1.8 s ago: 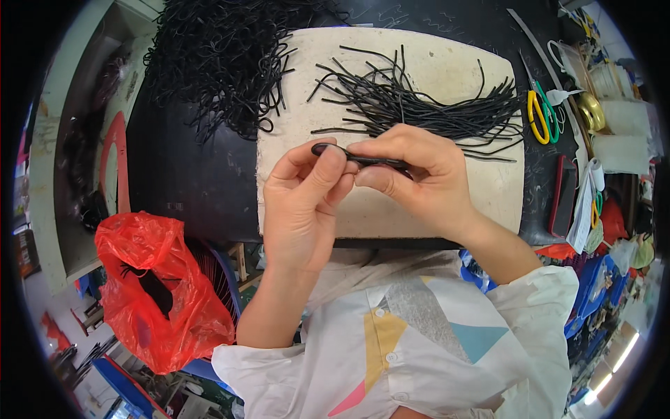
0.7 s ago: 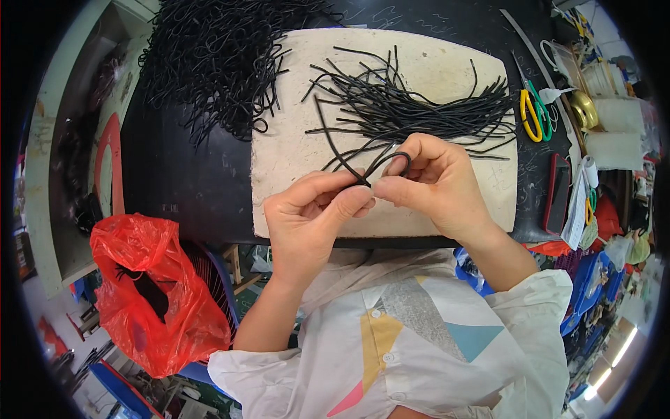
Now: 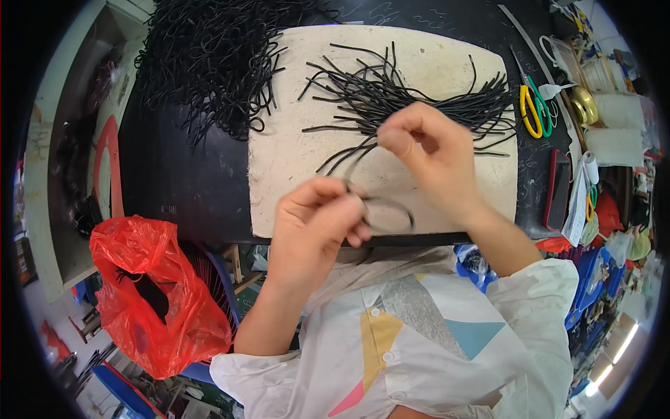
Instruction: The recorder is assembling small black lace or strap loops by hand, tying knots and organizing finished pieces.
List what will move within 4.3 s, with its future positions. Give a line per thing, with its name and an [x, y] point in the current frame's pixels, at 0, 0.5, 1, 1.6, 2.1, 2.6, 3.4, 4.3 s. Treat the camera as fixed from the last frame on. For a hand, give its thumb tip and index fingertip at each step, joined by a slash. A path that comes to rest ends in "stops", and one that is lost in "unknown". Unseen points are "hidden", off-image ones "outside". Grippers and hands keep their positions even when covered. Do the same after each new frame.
black cord lace: [364, 199] [375, 203] [374, 214] [364, 194] [367, 187] [359, 200] [361, 199] [355, 195]
left hand: [346, 199]/[351, 193] [365, 205]/[367, 195] [362, 217]/[361, 203] [350, 201]/[348, 182] [341, 208]/[355, 195] [343, 188]/[351, 182] [350, 200]/[351, 191] [339, 190]/[345, 181]
right hand: [386, 144]/[386, 141] [374, 192]/[369, 185] [386, 206]/[375, 202] [392, 186]/[381, 178] [380, 189]/[379, 174] [385, 192]/[371, 176] [381, 187]/[381, 178] [378, 209]/[378, 202]

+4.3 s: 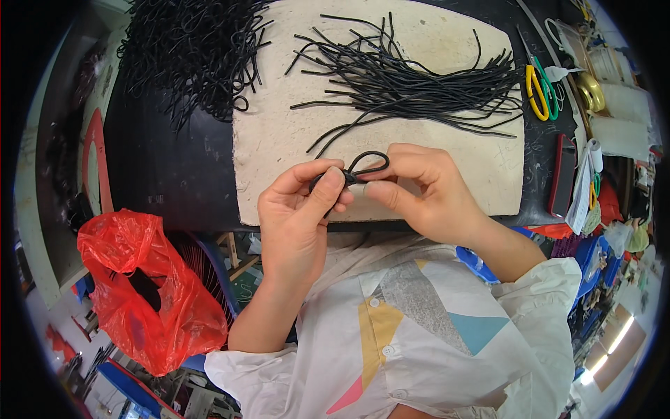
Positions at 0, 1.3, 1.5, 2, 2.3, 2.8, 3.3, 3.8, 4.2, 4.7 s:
black cord lace: [350, 177] [373, 191] [369, 188] [379, 203] [387, 211] [378, 191] [374, 191] [233, 106] hidden hidden
black cord lace: hidden hidden hidden hidden hidden hidden hidden [365, 118] [348, 119] [371, 126]
left hand: [331, 172]/[338, 162] [358, 205]/[355, 169] [350, 202]/[350, 175] [369, 202]/[372, 203] [380, 217]/[381, 213] [367, 215]/[373, 197] [364, 211]/[371, 198] [321, 129]/[319, 113] [344, 131]/[338, 121] [352, 133]/[355, 119]
right hand: [375, 192]/[375, 185] [384, 182]/[381, 181] [383, 176]/[375, 180] [384, 188]/[380, 192] [386, 189]/[385, 207] [379, 206]/[379, 190] [378, 201]/[376, 195] [405, 113]/[398, 106] [395, 128]/[392, 114] [396, 146]/[394, 154]

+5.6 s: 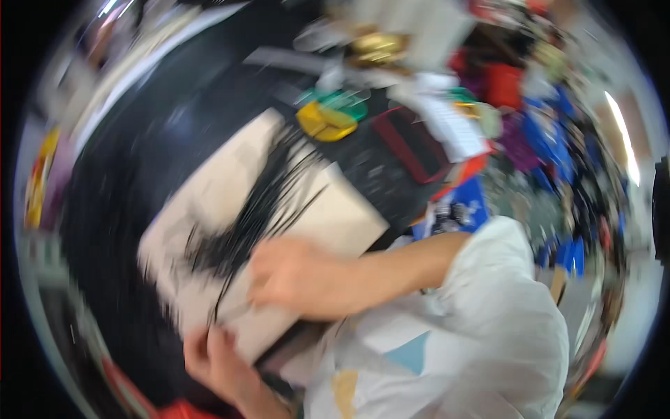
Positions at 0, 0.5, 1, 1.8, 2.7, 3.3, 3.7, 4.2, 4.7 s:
black cord lace: [217, 314] [247, 303] [270, 322] [253, 315] [250, 314] [254, 322] stops
left hand: [214, 325]/[208, 319] [255, 310]/[245, 299] [290, 317]/[286, 312] [262, 318]/[257, 308] [238, 327]/[238, 318] [246, 325]/[247, 320] [252, 326]/[255, 320] stops
right hand: [272, 307]/[265, 299] [253, 290]/[259, 282] [231, 318]/[217, 307] [256, 310]/[254, 305] [271, 306]/[267, 302] [260, 306]/[249, 301] [261, 312]/[255, 308] [258, 313]/[254, 306] [261, 304]/[258, 301]

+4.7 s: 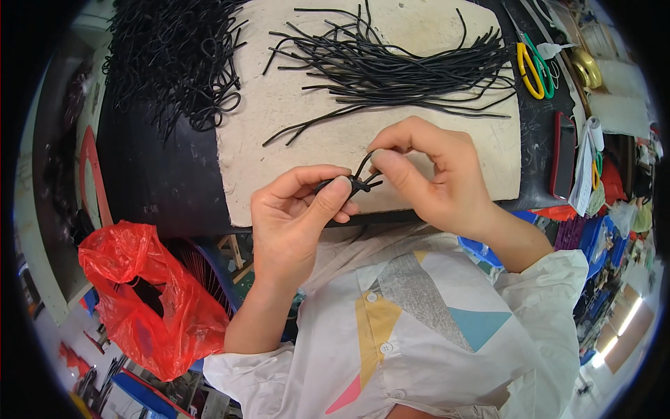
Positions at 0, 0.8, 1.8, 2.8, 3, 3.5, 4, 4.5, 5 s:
black cord lace: [357, 184] [346, 179] [370, 170] [367, 192] [366, 200] [238, 84] [215, 109] hidden hidden
black cord lace: [330, 114] [330, 114] [330, 114] [330, 114] [330, 114] [343, 111] [337, 116] [356, 137] [343, 146]
left hand: [341, 186]/[344, 173] [327, 182]/[333, 168] [348, 189]/[349, 160] [346, 187]/[358, 190] [358, 196]/[363, 201] [241, 110]/[236, 101] [306, 136]/[305, 124] [340, 140]/[336, 121] [320, 156]/[319, 138]
right hand: [382, 164]/[380, 158] [378, 184]/[375, 173] [381, 181]/[375, 160] [373, 172]/[364, 178] [373, 183]/[367, 189] [368, 115]/[366, 111] [366, 117]/[362, 107] [366, 143]/[355, 130] [388, 159]/[390, 149]

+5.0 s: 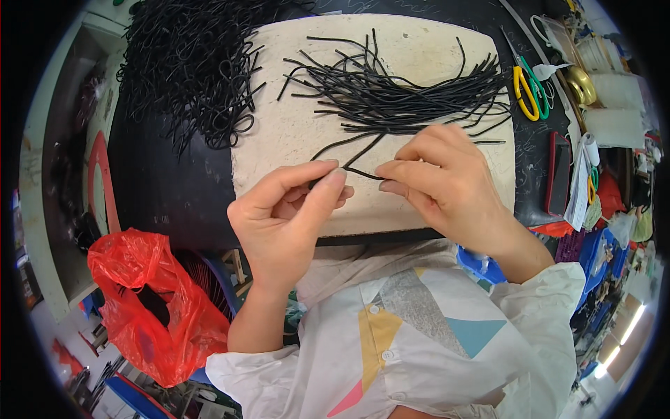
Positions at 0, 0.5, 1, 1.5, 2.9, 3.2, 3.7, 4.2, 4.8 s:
black cord lace: [351, 170] [365, 178] [376, 214] [366, 184] [362, 194] [370, 195] [366, 201] stops
left hand: [333, 180]/[332, 163] [356, 190]/[354, 170] [382, 230]/[381, 221] [357, 191]/[359, 186] [343, 198]/[344, 184] [355, 207]/[356, 195] stops
right hand: [393, 184]/[394, 175] [390, 170]/[399, 158] [358, 169]/[340, 150] [380, 199]/[384, 182] [387, 194]/[382, 187] [385, 185]/[375, 168] [384, 196]/[376, 181] [385, 199]/[375, 185] [386, 193]/[382, 183]

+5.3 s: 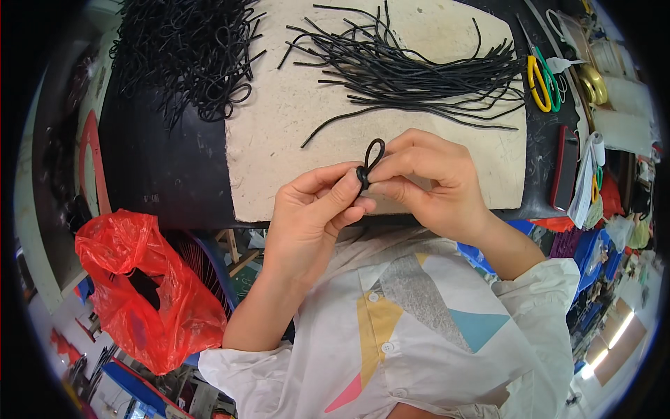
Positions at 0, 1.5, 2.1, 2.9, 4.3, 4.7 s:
black cord lace: [363, 175] [348, 182] [375, 168] [376, 170] [383, 176] [391, 203]
left hand: [346, 176]/[355, 165] [316, 163]/[326, 167] [352, 182]/[347, 152] [351, 184]/[358, 168] [366, 171]/[374, 174] [384, 200]/[383, 207]
right hand: [381, 185]/[381, 170] [390, 187]/[391, 180] [379, 176]/[372, 165] [384, 167]/[373, 163] [393, 158]/[386, 166] [388, 182]/[383, 188]

